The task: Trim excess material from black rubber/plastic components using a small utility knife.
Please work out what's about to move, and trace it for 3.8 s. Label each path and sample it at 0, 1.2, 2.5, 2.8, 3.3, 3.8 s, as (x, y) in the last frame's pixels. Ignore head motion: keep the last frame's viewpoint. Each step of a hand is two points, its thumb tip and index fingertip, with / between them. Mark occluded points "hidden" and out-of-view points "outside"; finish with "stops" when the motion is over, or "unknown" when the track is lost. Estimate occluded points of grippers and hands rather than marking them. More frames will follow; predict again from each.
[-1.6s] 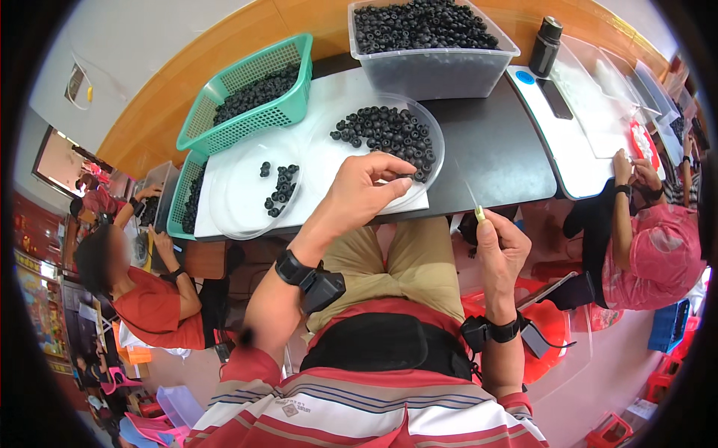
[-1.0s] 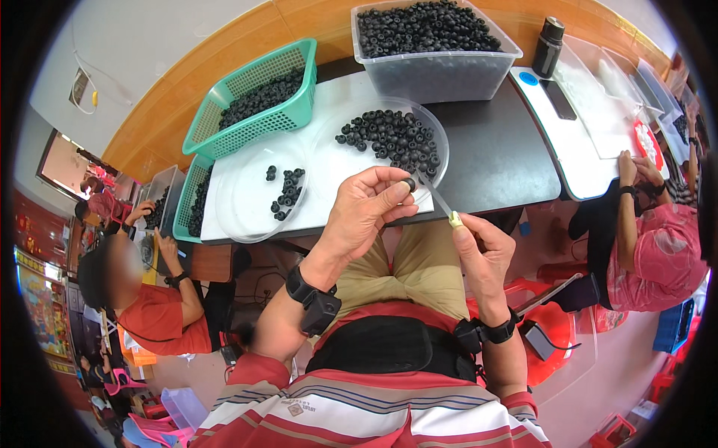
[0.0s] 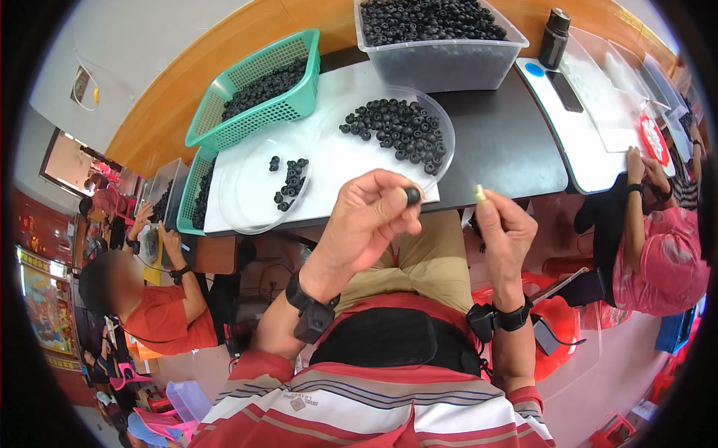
small knife with pale yellow handle: (479, 193) (474, 203) (488, 211) (486, 206) (477, 202) (465, 204)
small black rubber cap: (411, 196) (297, 177) hidden hidden hidden hidden
small black rubber cap: hidden hidden (428, 175) (426, 170) (420, 175) (412, 170)
left hand: (396, 202)/(408, 195) (297, 180)/(293, 173) (424, 179)/(430, 168) (425, 179)/(426, 167) (424, 187)/(428, 171) (403, 174)/(411, 159)
right hand: (475, 207)/(475, 194) (474, 215)/(474, 201) (488, 224)/(488, 209) (487, 219)/(486, 204) (477, 214)/(475, 202) (466, 215)/(465, 202)

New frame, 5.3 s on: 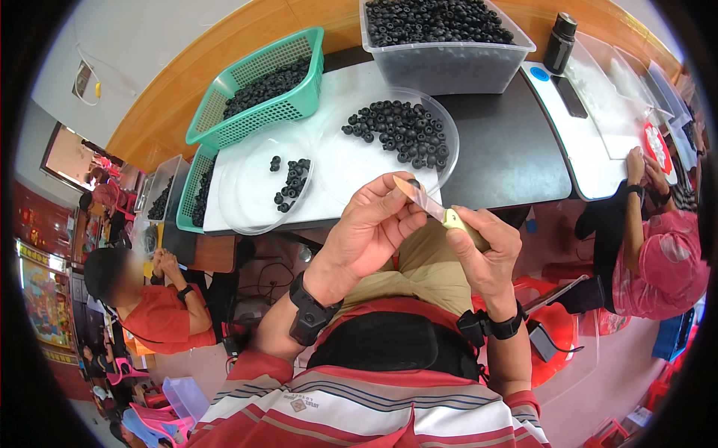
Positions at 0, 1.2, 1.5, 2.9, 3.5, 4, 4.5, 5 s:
small knife with pale yellow handle: (450, 217) (471, 149) (479, 148) (458, 152) (474, 152) (479, 154) (486, 155) (450, 177)
small black rubber cap: hidden hidden hidden (392, 162) (409, 198) (398, 209) (393, 200) (388, 173)
left hand: (394, 190)/(410, 176) (318, 173)/(312, 161) (403, 168)/(405, 152) (394, 170)/(393, 160) (409, 208)/(408, 194) (396, 217)/(395, 205) (392, 208)/(391, 196) (381, 178)/(385, 167)
right hand: (448, 232)/(456, 209) (474, 157)/(473, 153) (481, 157)/(479, 154) (467, 162)/(462, 157) (476, 161)/(475, 158) (481, 159)/(481, 163) (485, 162)/(488, 158) (450, 190)/(452, 177)

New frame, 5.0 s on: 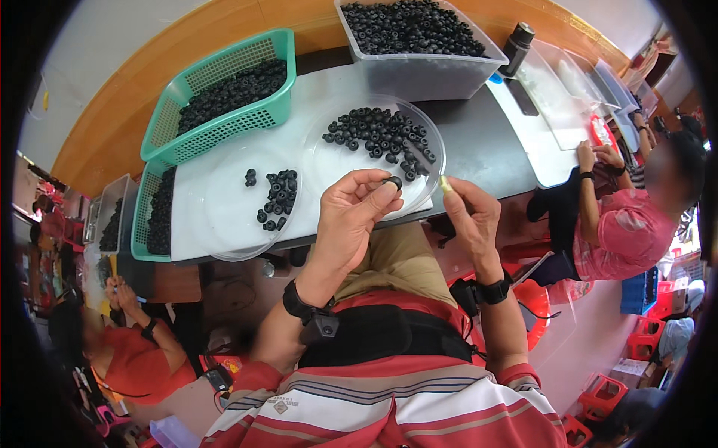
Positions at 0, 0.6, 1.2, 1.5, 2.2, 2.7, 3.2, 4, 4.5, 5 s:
small knife with pale yellow handle: (443, 181) (423, 207) (452, 177) (440, 193) (459, 188) (469, 188) (470, 199) (466, 203) (443, 201) (434, 203)
small black rubber cap: (393, 183) (394, 184) (409, 200) (400, 186) (321, 179) (289, 174) hidden hidden hidden hidden
small black rubber cap: hidden hidden hidden hidden hidden hidden (354, 148) (369, 168) (400, 171) (402, 173)
left hand: (387, 188)/(388, 176) (381, 189)/(389, 177) (396, 198)/(407, 188) (386, 187)/(398, 181) (321, 188)/(316, 176) (288, 181)/(281, 172) (346, 157)/(344, 146) (372, 174)/(368, 162) (394, 174)/(397, 163) (390, 177)/(399, 165)
right hand: (446, 194)/(443, 181) (425, 221)/(429, 197) (450, 197)/(450, 181) (444, 207)/(444, 188) (460, 201)/(459, 185) (468, 200)/(468, 185) (472, 211)/(472, 194) (467, 216)/(467, 200) (446, 213)/(445, 196) (435, 217)/(438, 196)

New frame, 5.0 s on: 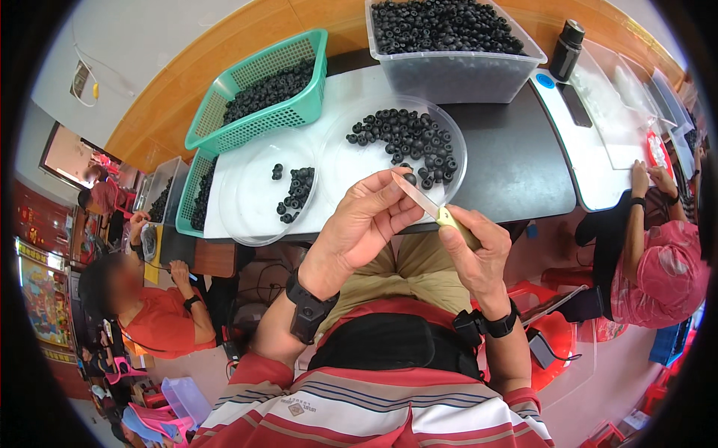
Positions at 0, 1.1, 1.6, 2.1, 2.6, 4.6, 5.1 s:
small knife with pale yellow handle: (443, 215) (458, 206) (481, 183) (485, 173) (484, 176) (457, 214) (468, 201)
small black rubber cap: (408, 180) (407, 200) (295, 186) hidden hidden hidden hidden
small black rubber cap: (406, 169) (406, 169) (406, 169) (406, 169) (409, 173) (411, 185) (405, 193)
left hand: (393, 183)/(407, 171) (393, 200)/(411, 190) (299, 195)/(294, 183) (389, 190)/(390, 174) (405, 180)/(412, 165) (400, 190)/(413, 177) (390, 195)/(402, 185)
right hand: (442, 230)/(448, 208) (457, 226)/(465, 202) (482, 195)/(484, 180) (487, 184)/(487, 171) (486, 186)/(487, 174) (461, 224)/(464, 204) (469, 215)/(472, 197)

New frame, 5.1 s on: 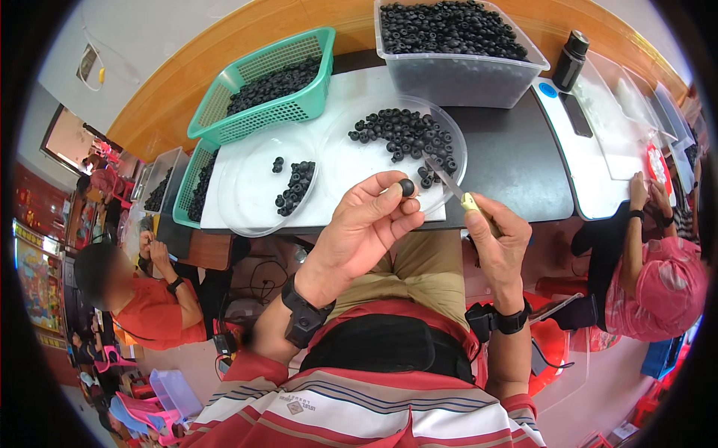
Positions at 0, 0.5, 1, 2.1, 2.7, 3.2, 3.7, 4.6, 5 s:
small knife with pale yellow handle: (467, 200) (477, 188) (479, 187) (466, 196) (457, 202) (498, 174) (488, 177) stops
small black rubber cap: (405, 187) (286, 182) (274, 189) stops
small black rubber cap: hidden hidden hidden (427, 168) (421, 170) (419, 182) (307, 177) hidden hidden
left hand: (391, 190)/(403, 180) (292, 188)/(288, 176) (383, 194)/(384, 178) (420, 167)/(426, 162) (409, 168)/(423, 163) (405, 182)/(423, 186) (310, 182)/(307, 173) (408, 197)/(406, 183) (431, 194)/(434, 181)
right hand: (468, 214)/(471, 198) (478, 200)/(480, 187) (480, 198)/(482, 186) (468, 209)/(469, 195) (456, 217)/(466, 194) (498, 187)/(499, 173) (489, 188)/(489, 175) stops

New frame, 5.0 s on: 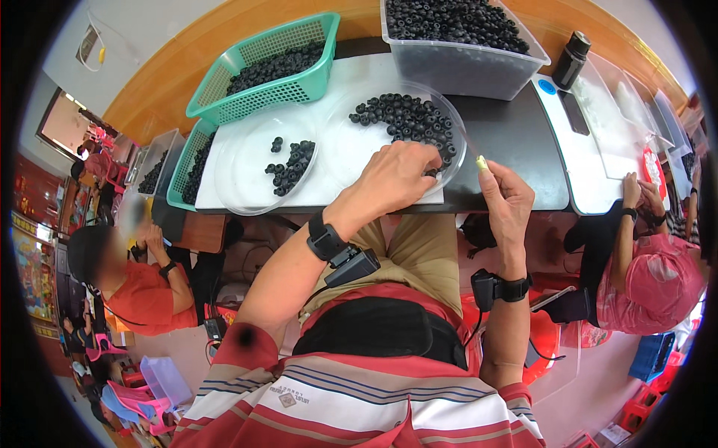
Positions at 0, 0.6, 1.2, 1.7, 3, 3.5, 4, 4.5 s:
small knife with pale yellow handle: (481, 162) (481, 164) (455, 184) (446, 191) (483, 164) stops
small black rubber cap: (432, 172) (425, 173) (420, 157) (414, 157) hidden hidden hidden hidden
left hand: (429, 178)/(432, 165) (425, 181)/(425, 169) (410, 155)/(420, 147) (400, 159)/(412, 151) (279, 167)/(274, 157) (292, 175)/(288, 157) (289, 167)/(287, 151) (281, 177)/(276, 162)
right hand: (482, 173)/(482, 163) (483, 173)/(483, 164) (457, 197)/(461, 179) (445, 206)/(453, 184) (485, 174)/(483, 162) stops

